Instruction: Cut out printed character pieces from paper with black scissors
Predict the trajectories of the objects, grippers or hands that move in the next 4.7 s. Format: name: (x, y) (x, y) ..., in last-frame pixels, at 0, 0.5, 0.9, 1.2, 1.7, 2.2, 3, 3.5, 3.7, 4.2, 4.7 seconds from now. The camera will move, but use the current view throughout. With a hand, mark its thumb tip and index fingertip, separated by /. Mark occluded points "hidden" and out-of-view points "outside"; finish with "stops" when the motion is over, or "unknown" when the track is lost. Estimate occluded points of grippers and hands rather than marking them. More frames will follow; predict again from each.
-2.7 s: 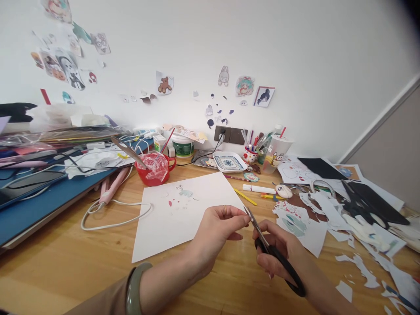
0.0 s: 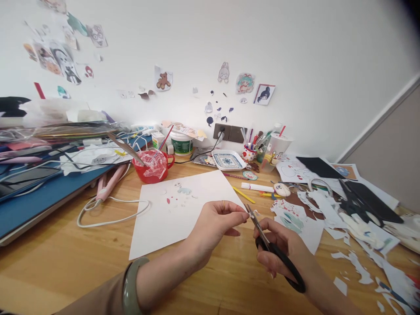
black-handled scissors: (270, 246) (270, 246) (269, 246) (269, 245) (271, 243) (282, 232) (274, 235) (273, 236) (274, 235) (277, 235) (277, 233)
tiny printed paper piece: (250, 215) (249, 215) (249, 215) (249, 214) (247, 215) (254, 226) (254, 230) (254, 238) (255, 237) stops
left hand: (250, 214)/(247, 218) (250, 213)/(247, 216) (250, 212)/(247, 217) (249, 213)/(246, 217) (248, 212)/(245, 216) (254, 223)/(251, 227) (254, 224)/(253, 228) (254, 236)/(254, 240) stops
right hand: (251, 254)/(258, 241) (251, 250)/(257, 238) (251, 251)/(258, 239) (250, 251)/(256, 238) (250, 250)/(258, 239) (258, 231)/(266, 215) (257, 235)/(263, 221) (256, 238)/(261, 220) (257, 236)/(262, 220) (258, 232)/(264, 218) (259, 232)/(267, 219)

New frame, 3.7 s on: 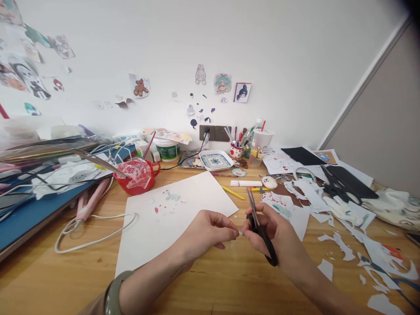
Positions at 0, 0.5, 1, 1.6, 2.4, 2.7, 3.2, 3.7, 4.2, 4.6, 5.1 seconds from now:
black-handled scissors: (258, 228) (260, 228) (260, 227) (263, 224) (260, 227) (260, 227) (260, 226) (264, 225) (243, 241) stops
tiny printed paper piece: (240, 234) (241, 232) (241, 231) (240, 227) (240, 226) (240, 228) (240, 228) (234, 217) (230, 212) stops
left hand: (238, 233)/(238, 235) (240, 231)/(238, 233) (240, 232)/(237, 234) (239, 225)/(236, 227) (239, 227)/(237, 230) (239, 228)/(238, 231) (239, 227)/(237, 231) (233, 215)/(232, 217) stops
right hand: (243, 232)/(246, 216) (243, 229)/(248, 214) (243, 229)/(250, 215) (244, 224)/(251, 212) (243, 225)/(250, 213) (243, 226)/(250, 212) (244, 226)/(250, 212) (246, 220)/(249, 215) (226, 241)/(228, 231) stops

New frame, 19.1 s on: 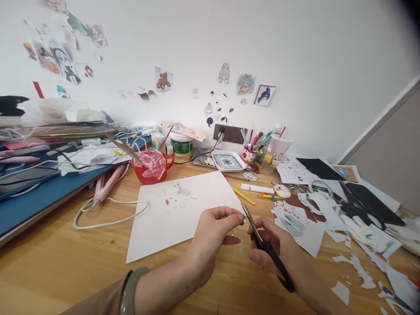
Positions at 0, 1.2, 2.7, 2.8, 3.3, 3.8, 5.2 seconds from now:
left hand: (246, 215)/(245, 220) (246, 217)/(247, 221) (251, 222)/(250, 227) stops
right hand: (245, 249)/(252, 239) (244, 251)/(250, 240) (249, 257)/(251, 240) (250, 259)/(252, 241) (247, 257)/(252, 240) stops

